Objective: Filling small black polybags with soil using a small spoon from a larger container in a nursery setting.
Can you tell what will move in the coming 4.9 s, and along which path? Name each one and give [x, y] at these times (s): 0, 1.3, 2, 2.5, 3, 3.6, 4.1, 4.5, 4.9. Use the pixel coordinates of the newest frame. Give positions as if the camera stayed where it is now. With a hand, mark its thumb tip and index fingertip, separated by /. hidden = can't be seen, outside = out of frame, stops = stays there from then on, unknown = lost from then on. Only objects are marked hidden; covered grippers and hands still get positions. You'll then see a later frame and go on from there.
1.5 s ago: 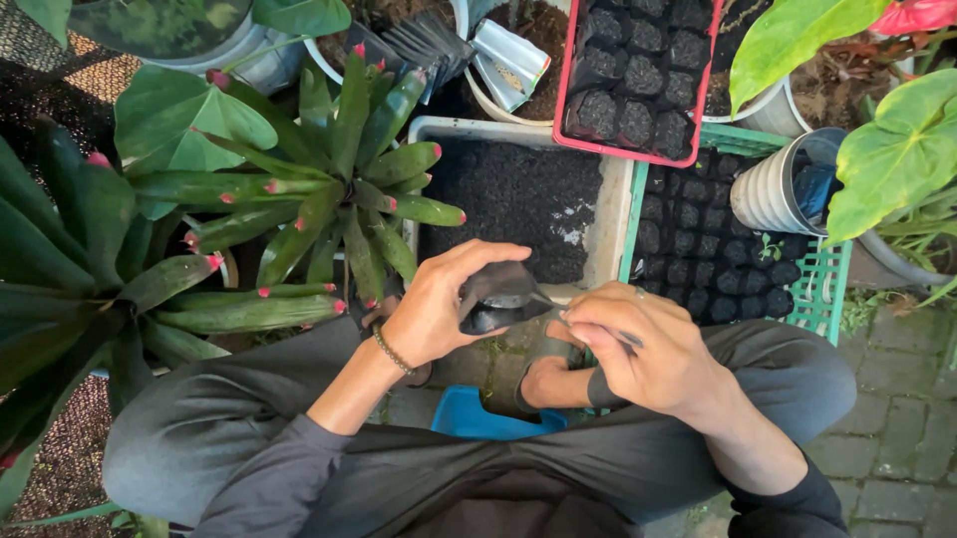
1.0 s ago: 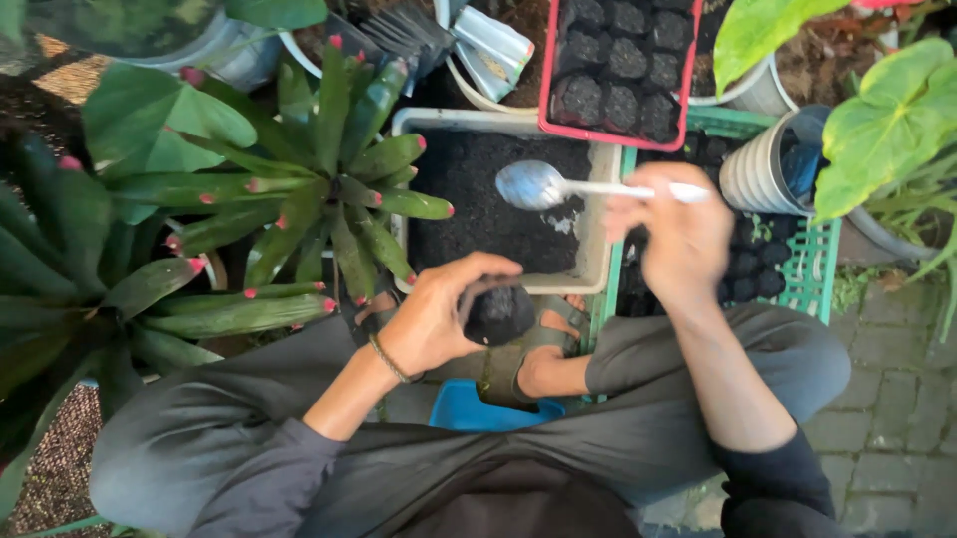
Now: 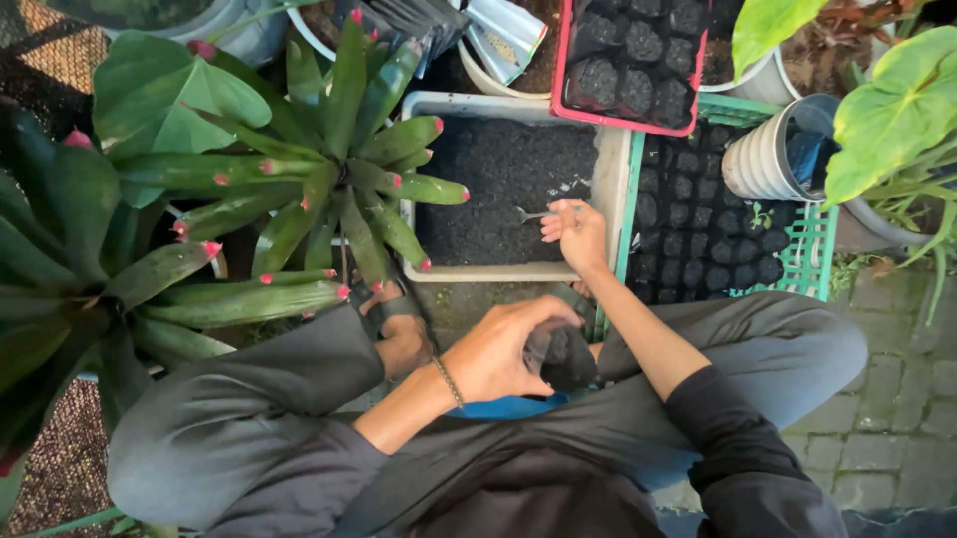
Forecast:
small black polybag: [559, 354] [489, 241] [497, 262] [490, 256] [489, 253] [484, 258] [487, 259] stops
small metal spoon: [541, 214] [596, 239] [573, 277] [551, 290] [549, 269] [542, 278] [552, 270] [549, 268] [554, 263]
left hand: [547, 391]/[578, 321] [502, 273]/[494, 208] [516, 275]/[510, 206] [514, 269]/[499, 200] [511, 274]/[499, 203] [510, 264]/[495, 203] [509, 268]/[498, 201] [509, 278]/[506, 204] [514, 270]/[508, 202]
right hand: [567, 202]/[553, 208] [645, 228]/[621, 245] [596, 301]/[579, 296] [581, 341]/[567, 319] [570, 311]/[569, 297] [559, 318]/[555, 324] [587, 317]/[582, 299] [571, 306]/[563, 293] [577, 302]/[578, 290]

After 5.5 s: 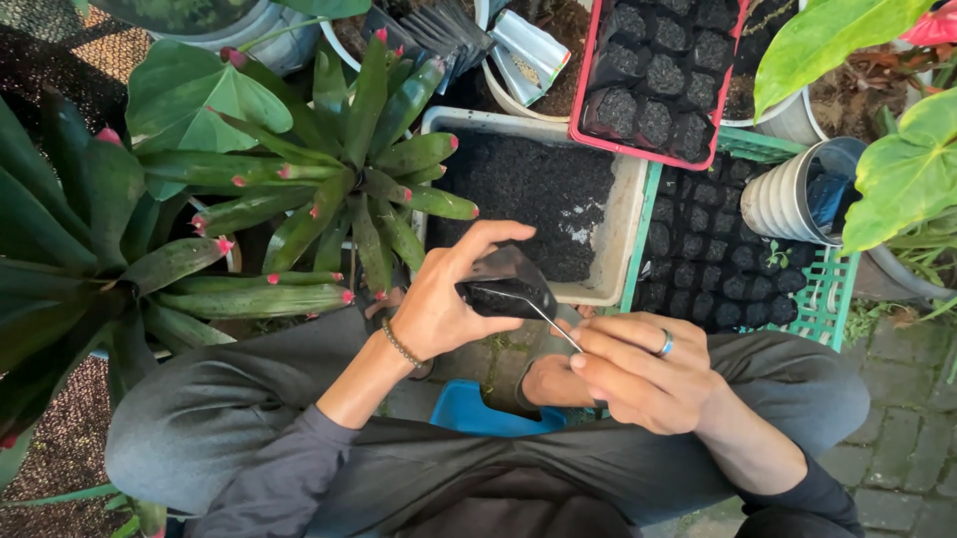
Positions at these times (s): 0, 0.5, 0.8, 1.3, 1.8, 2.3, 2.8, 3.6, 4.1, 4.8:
small black polybag: [505, 287] [508, 288] [510, 290] [515, 290] [511, 289] [507, 284] [509, 288] [510, 287] [507, 281] [452, 264]
small metal spoon: [550, 321] [553, 312] [564, 315] [575, 300] [563, 315] [572, 307] [572, 305] [563, 306] [559, 305] [564, 198]
left hand: [525, 318]/[531, 230] [522, 321]/[504, 236] [526, 313]/[517, 239] [529, 319]/[529, 239] [526, 303]/[531, 237] [520, 300]/[527, 230] [521, 283]/[537, 231] [525, 314]/[530, 235] [523, 307]/[523, 232] [499, 285]/[464, 210]
right hand: [600, 383]/[565, 360] [579, 381]/[580, 364] [587, 369]/[578, 355] [592, 338]/[588, 331] [595, 360]/[588, 349] [597, 354]/[597, 348] [617, 359]/[588, 340] [582, 340]/[581, 335] [582, 357]/[577, 338] [585, 205]/[577, 200]

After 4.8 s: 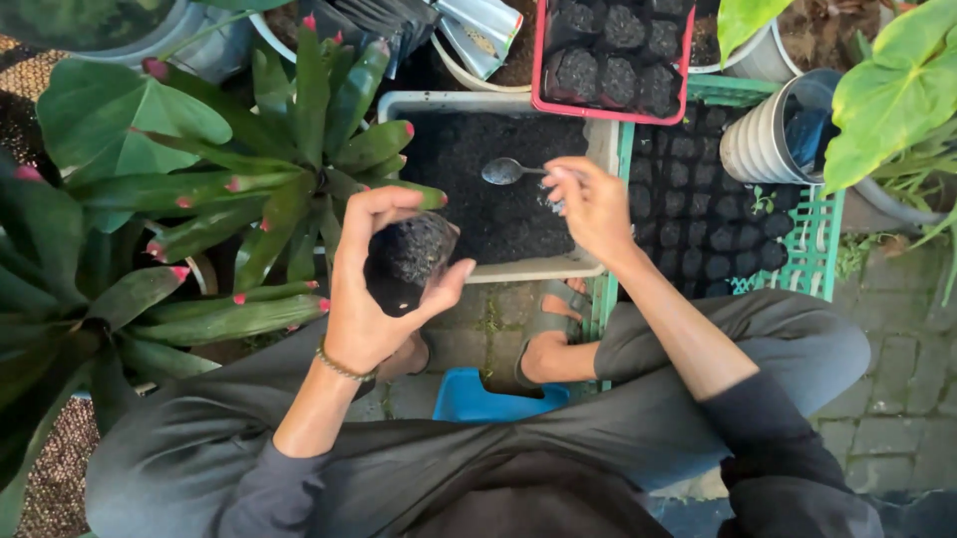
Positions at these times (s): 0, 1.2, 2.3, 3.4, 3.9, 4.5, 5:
small black polybag: [410, 260] [407, 262] [471, 271] [473, 270] [473, 273] [470, 258] [474, 260]
small metal spoon: [535, 170] [546, 156] [515, 281] [521, 297] [513, 300] [508, 302] [526, 285]
left hand: [464, 275]/[414, 201] [448, 289]/[429, 203] [495, 293]/[492, 221] [494, 293]/[485, 217] [499, 294]/[492, 222] [491, 283]/[477, 208] [503, 291]/[473, 214]
right hand: [558, 175]/[549, 170] [588, 144]/[573, 140] [537, 316]/[534, 305] [544, 374]/[547, 340] [530, 356]/[533, 337] [531, 364]/[542, 348] [536, 352]/[544, 330]

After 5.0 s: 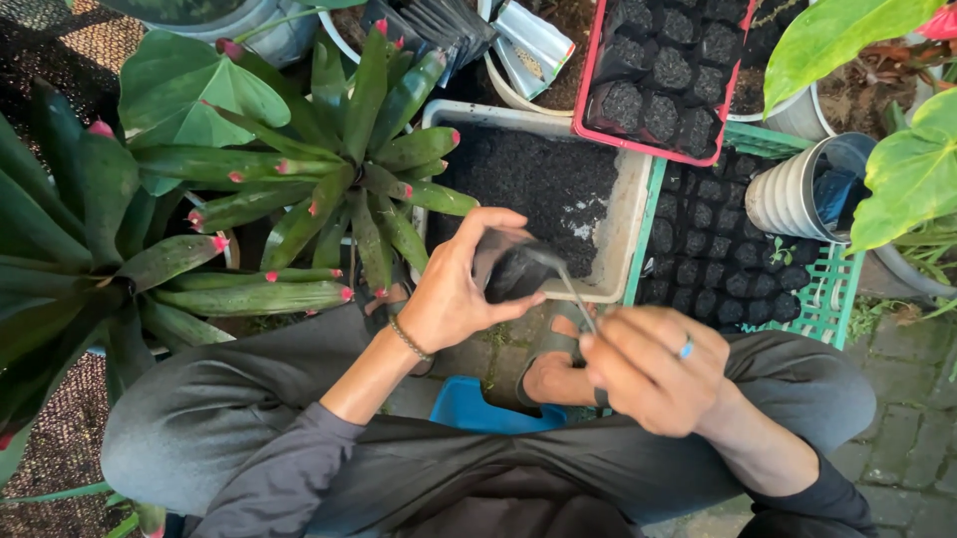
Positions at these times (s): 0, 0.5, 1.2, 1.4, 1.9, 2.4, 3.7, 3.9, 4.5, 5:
small black polybag: [513, 267] [514, 275] [521, 280] [518, 283] [513, 279] [513, 277] [414, 223] [426, 225] [449, 259] [477, 243]
small metal spoon: [574, 294] [580, 306] [590, 287] [586, 295] [563, 307] [567, 310] [551, 219] [527, 227] [567, 186] [656, 218]
left hand: [536, 302]/[519, 224] [544, 310]/[526, 234] [536, 310]/[548, 236] [539, 305]/[544, 235] [538, 303]/[536, 224] [534, 306]/[533, 228] [477, 268]/[429, 159] [478, 263]/[440, 193] [482, 285]/[461, 198] [500, 271]/[488, 201]
right hand: [580, 358]/[583, 340] [605, 362]/[599, 341] [626, 340]/[620, 323] [626, 335]/[611, 323] [614, 355]/[605, 345] [592, 369]/[589, 356] [567, 212]/[561, 211] [546, 218]/[538, 223] [607, 179]/[593, 177] [737, 198]/[699, 203]

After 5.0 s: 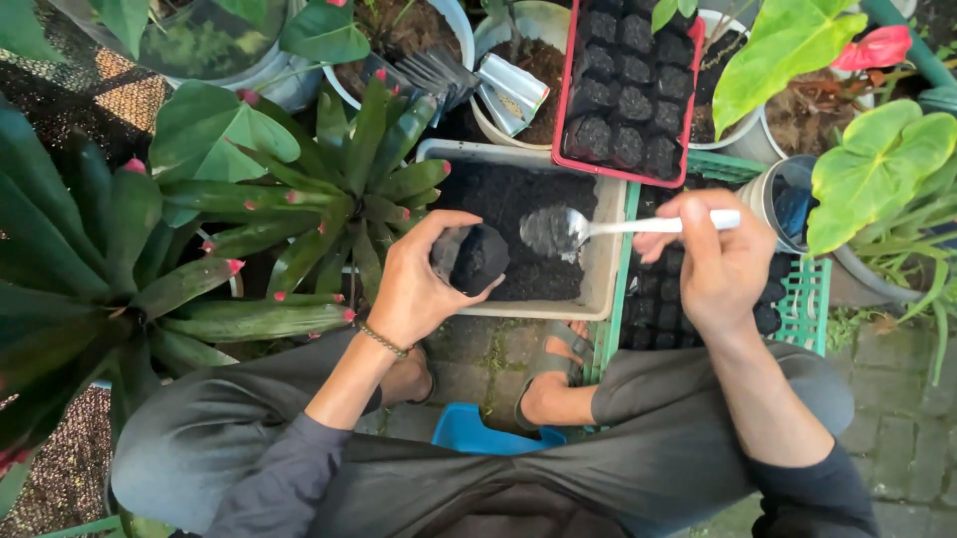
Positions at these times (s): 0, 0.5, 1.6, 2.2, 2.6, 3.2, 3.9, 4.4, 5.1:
small black polybag: [471, 259] [500, 289] stops
small metal spoon: [628, 226] [556, 282] [544, 317] [549, 308] [546, 312] [540, 325] [551, 296] [550, 296] [541, 311]
left hand: [493, 283]/[479, 220] [514, 309]/[514, 246] [515, 322]/[517, 250] [512, 323]/[511, 255] [510, 320]/[507, 247] [510, 315]/[500, 240] [510, 315]/[500, 249] [517, 319]/[513, 251] [514, 310]/[512, 242]
right hand: [694, 202]/[664, 210] [578, 280]/[565, 280] [586, 370]/[579, 348] [577, 369]/[579, 352] [588, 378]/[583, 351] [580, 386]/[577, 364] [582, 338]/[575, 320] [582, 338]/[578, 329] [575, 362]/[564, 347]

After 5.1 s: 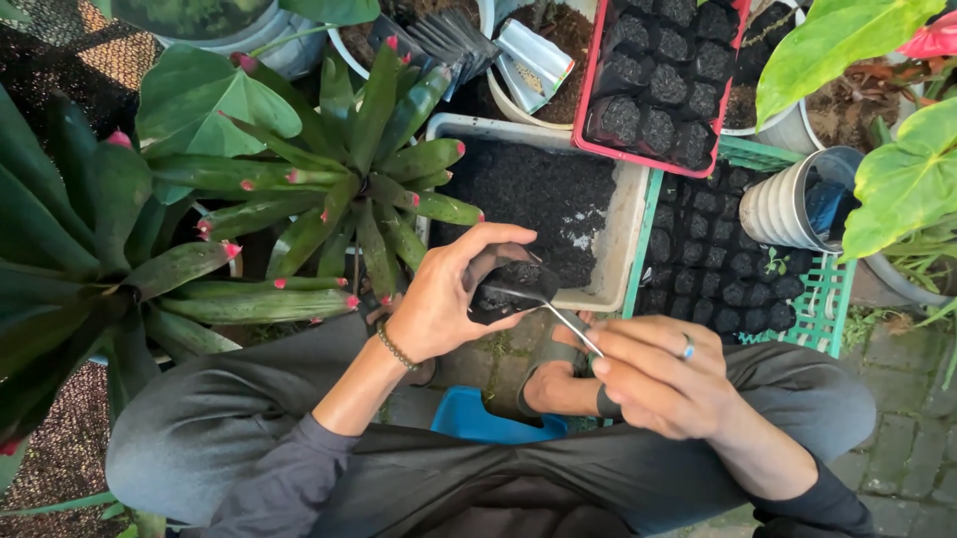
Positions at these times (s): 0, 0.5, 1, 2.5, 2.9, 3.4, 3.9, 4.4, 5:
small black polybag: [511, 285] [473, 260] [444, 268] [508, 273] [504, 275] [502, 274] [500, 277] [498, 270] [483, 286]
small metal spoon: [561, 317] [649, 231] [548, 245] [596, 276] [568, 291] [565, 301] [569, 303] [564, 301] [571, 201]
left hand: [528, 307]/[530, 235] [505, 296]/[485, 199] [504, 302]/[468, 199] [513, 305]/[521, 235] [522, 301]/[522, 227] [511, 320]/[523, 236] [524, 306]/[529, 229] [523, 300]/[529, 228] [527, 306]/[508, 245]
right hand: [596, 377]/[583, 357] [725, 262]/[718, 249] [565, 233]/[558, 238] [642, 275]/[623, 287] [581, 338]/[583, 327] [582, 352]/[584, 340] [581, 366]/[583, 347] [617, 350]/[601, 340] [592, 199]/[582, 198]

